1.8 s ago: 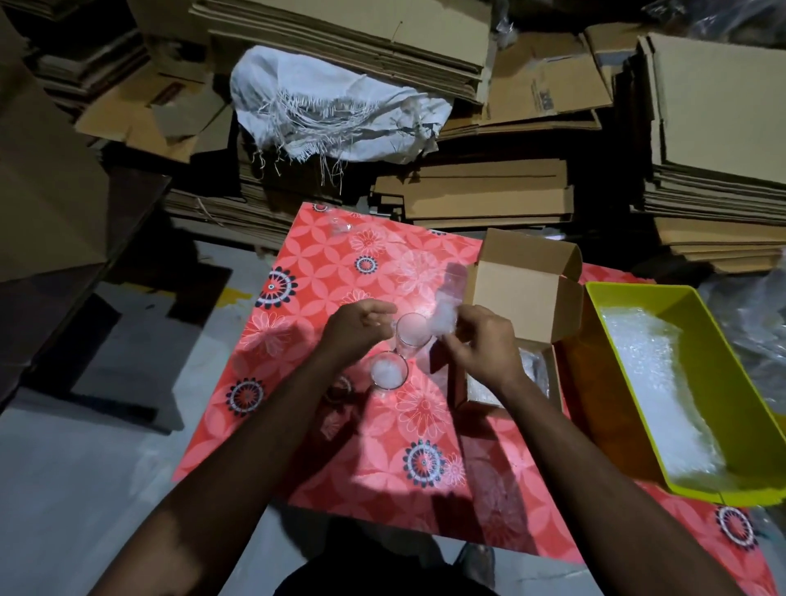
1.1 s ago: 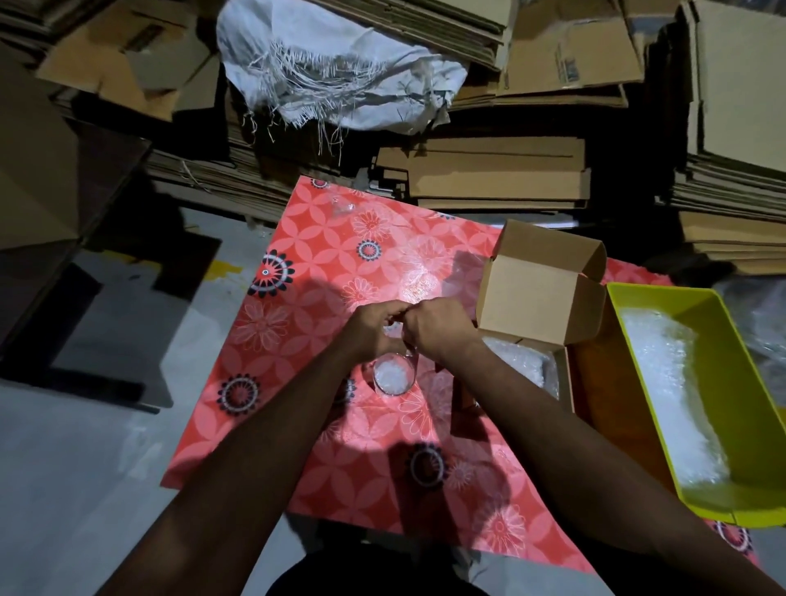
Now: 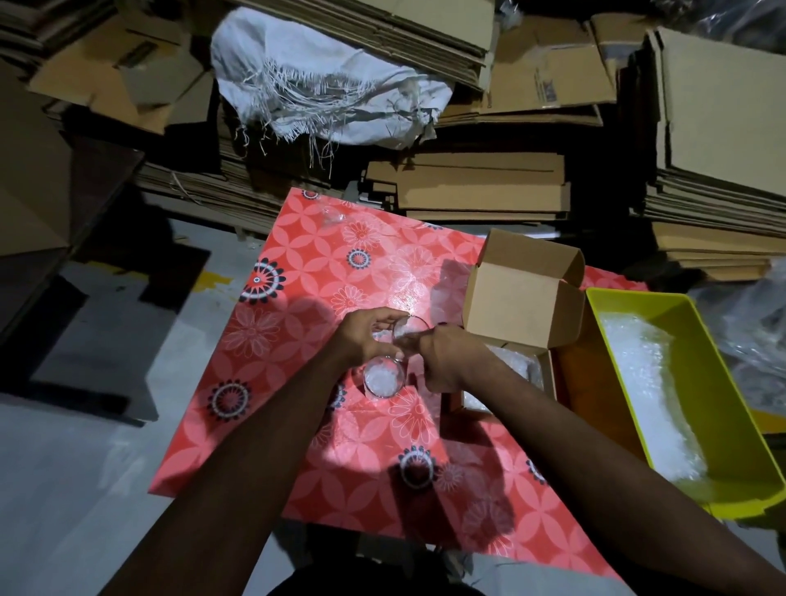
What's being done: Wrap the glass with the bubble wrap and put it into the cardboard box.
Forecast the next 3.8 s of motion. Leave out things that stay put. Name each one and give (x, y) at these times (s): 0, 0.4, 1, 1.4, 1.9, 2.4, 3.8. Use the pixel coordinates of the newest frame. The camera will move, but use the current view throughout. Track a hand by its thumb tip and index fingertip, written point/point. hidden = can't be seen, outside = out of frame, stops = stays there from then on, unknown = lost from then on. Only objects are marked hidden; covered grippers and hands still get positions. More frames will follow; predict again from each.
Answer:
small clear glass: (383, 377) (383, 377) (383, 377) (383, 377) (377, 383) (391, 391) (505, 386)
small clear glass: (410, 332) (410, 332) (408, 333) (414, 342) (419, 354) (443, 374) (534, 393)
small bubble wrap wad: (407, 331) (407, 332) (406, 336) (414, 342) (416, 349) (436, 368) (519, 387)
left hand: (399, 359)/(403, 317) (401, 359)/(405, 317) (396, 362)/(403, 317) (404, 376)/(393, 315) (403, 402)/(370, 368) (381, 378)/(375, 369) (493, 407)/(490, 364)
right hand: (424, 370)/(406, 347) (421, 365)/(408, 345) (429, 363)/(413, 346) (496, 379)/(477, 368) (454, 385)/(434, 348) (452, 359)/(455, 366) (527, 406)/(532, 365)

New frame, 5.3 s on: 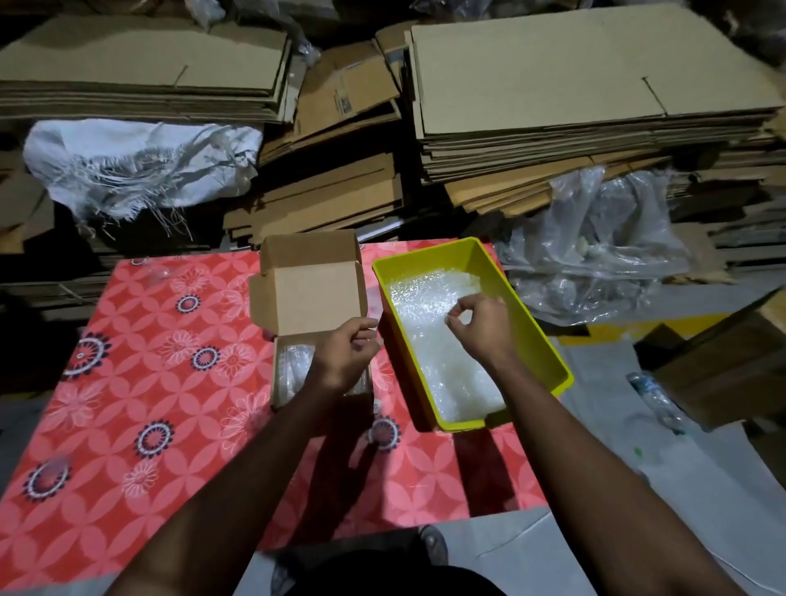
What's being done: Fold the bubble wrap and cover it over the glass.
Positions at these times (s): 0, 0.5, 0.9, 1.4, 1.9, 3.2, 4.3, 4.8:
bubble wrap sheet: (445, 338) (367, 322) (315, 336) (285, 330) (262, 300) (282, 283) (282, 308) (284, 313)
left hand: (378, 342)/(377, 328) (302, 271)/(347, 311) (298, 310)/(311, 325) (234, 277)/(261, 301) (225, 303)/(215, 270) (254, 302)/(234, 275) (189, 276)/(225, 299) (228, 317)/(230, 313)
right hand: (447, 319)/(453, 321) (389, 283)/(397, 286) (343, 323)/(344, 320) (296, 319)/(297, 319) (294, 282)/(294, 269) (309, 282)/(321, 289) (346, 255)/(329, 289) (336, 311)/(326, 301)

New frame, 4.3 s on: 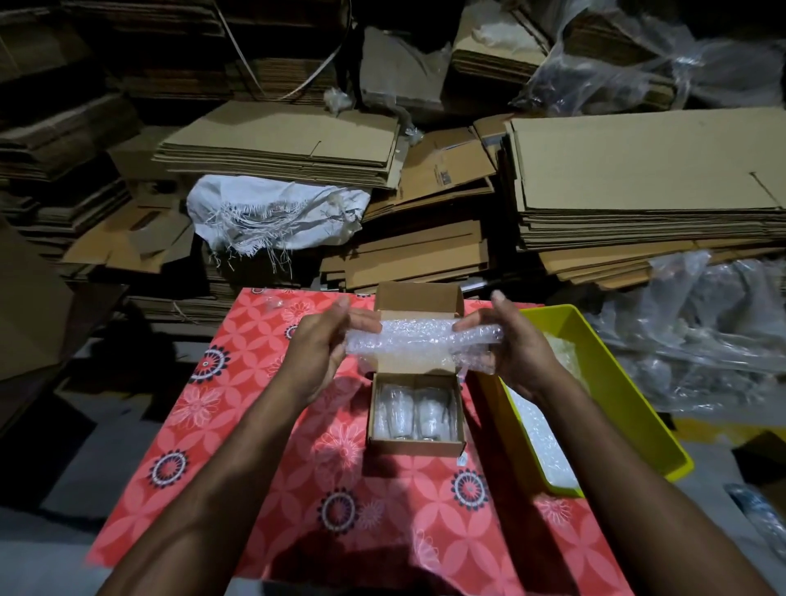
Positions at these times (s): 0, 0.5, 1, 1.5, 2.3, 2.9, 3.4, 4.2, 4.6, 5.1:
bubble wrap sheet: (421, 343) (410, 347) (417, 352) (434, 361) (444, 332) (416, 351) (412, 351) (409, 362) (448, 377) (448, 377)
bubble wrap sheet: hidden hidden hidden hidden hidden hidden hidden (549, 391) (551, 400) (551, 412)
left hand: (357, 305)/(376, 328) (367, 345)/(369, 341) (377, 358)/(373, 368) (402, 387)/(402, 361) (420, 391)/(418, 387) (387, 376)/(385, 371) (390, 380)/(388, 384) (385, 403)/(396, 386) (409, 401)/(420, 381) (433, 410)/(437, 389)
right hand: (481, 304)/(460, 332) (457, 353)/(448, 343) (454, 358)/(466, 365) (451, 372)/(448, 361) (435, 359)/(442, 354) (446, 379)/(446, 374) (454, 400)/(451, 395) (448, 391)/(440, 370) (536, 417)/(552, 413) (551, 414)/(559, 406)

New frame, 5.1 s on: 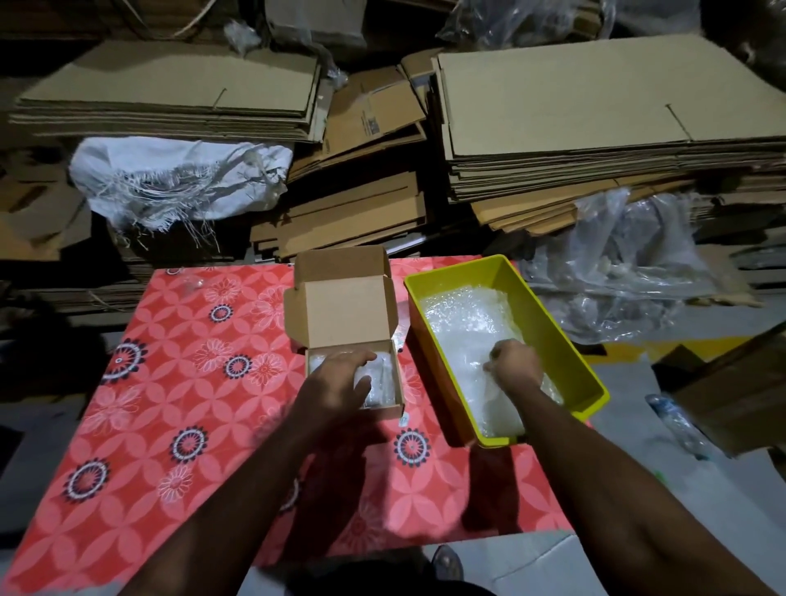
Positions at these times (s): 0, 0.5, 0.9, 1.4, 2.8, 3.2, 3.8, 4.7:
bubble wrap sheet: (485, 362) (493, 352) (426, 340) (371, 338) (362, 320) (352, 345) (350, 292) (327, 307)
left hand: (365, 379)/(369, 358) (442, 355)/(419, 315) (379, 295)/(388, 302) (318, 296)/(337, 292) (327, 277)/(336, 300) (298, 237)/(314, 248) (294, 282)/(313, 272) (276, 228)/(298, 220)
right hand: (485, 365)/(493, 356) (498, 315)/(506, 316) (442, 293)/(469, 281) (405, 310)/(412, 316) (420, 265)/(414, 265) (369, 298)/(363, 287) (396, 272)/(380, 275) (353, 287)/(354, 281)

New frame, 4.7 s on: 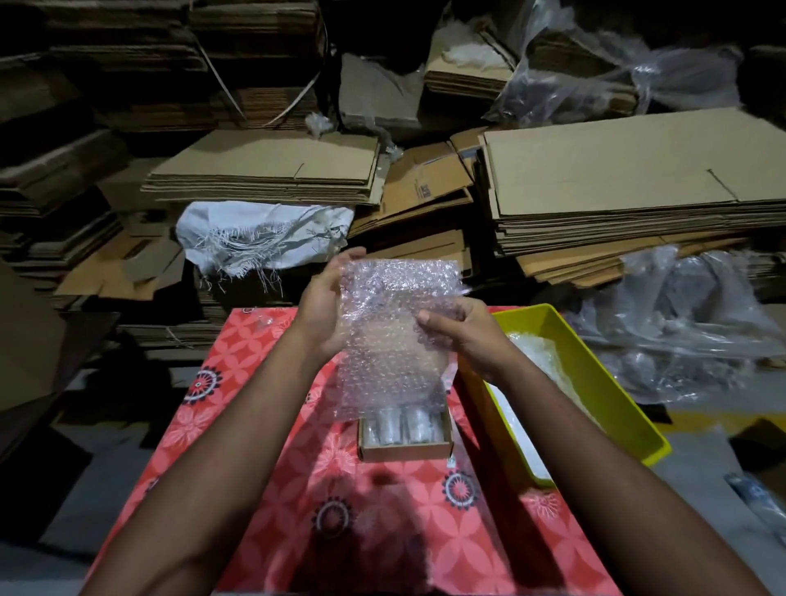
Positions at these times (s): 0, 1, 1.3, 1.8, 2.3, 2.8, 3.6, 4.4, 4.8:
bubble wrap sheet: (397, 334) (408, 363) (413, 358) (412, 370) (407, 380) (411, 381) (411, 388) (442, 378) (387, 420)
left hand: (357, 269)/(375, 263) (365, 339)/(383, 327) (375, 324)/(376, 320) (373, 370)/(381, 356) (380, 379)/(376, 361) (376, 379)/(381, 370) (383, 398)/(373, 383) (384, 429)/(385, 405) (377, 438)/(371, 391)
right hand: (418, 320)/(418, 316) (439, 352)/(421, 319) (454, 335)/(432, 326) (436, 368)/(424, 352) (435, 382)/(433, 369) (448, 383)/(439, 365) (438, 392)/(438, 379) (444, 363)/(450, 358) (399, 414)/(391, 408)

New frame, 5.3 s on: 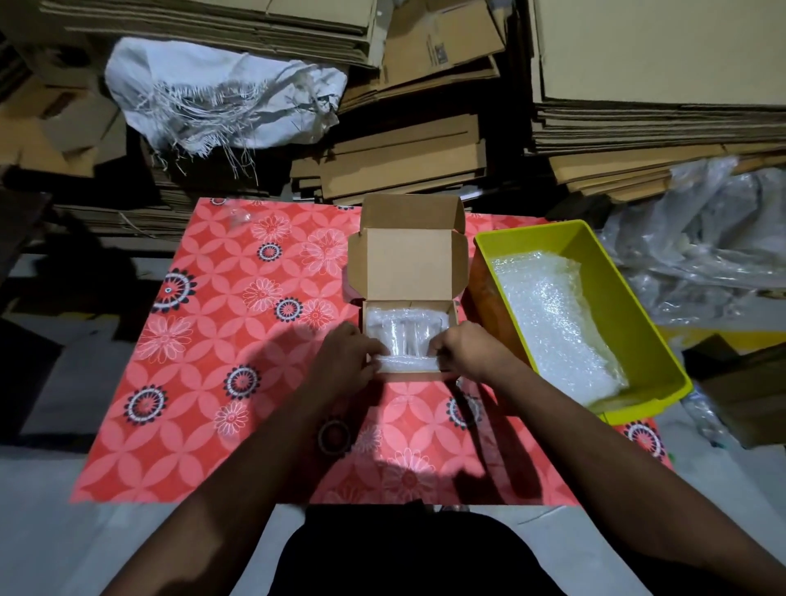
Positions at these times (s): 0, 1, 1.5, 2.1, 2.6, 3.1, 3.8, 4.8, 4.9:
bubble wrap sheet: (556, 326) (556, 326) (556, 326) (556, 326) (556, 326) (556, 326) (549, 325) (539, 309) (529, 320)
left hand: (377, 366)/(385, 352) (387, 370)/(386, 368) (390, 367)/(382, 366) (379, 380)/(388, 376) (399, 395)/(399, 365) (377, 389)/(387, 363) (378, 382)/(390, 346) (520, 312)/(516, 302) (501, 318)/(503, 307)
right hand: (449, 362)/(437, 360) (429, 369)/(438, 384) (439, 367)/(429, 363) (438, 373)/(438, 368) (435, 364)/(419, 347) (444, 366)/(424, 340) (536, 360)/(553, 341) (564, 308)/(555, 305) (565, 294)/(529, 309)

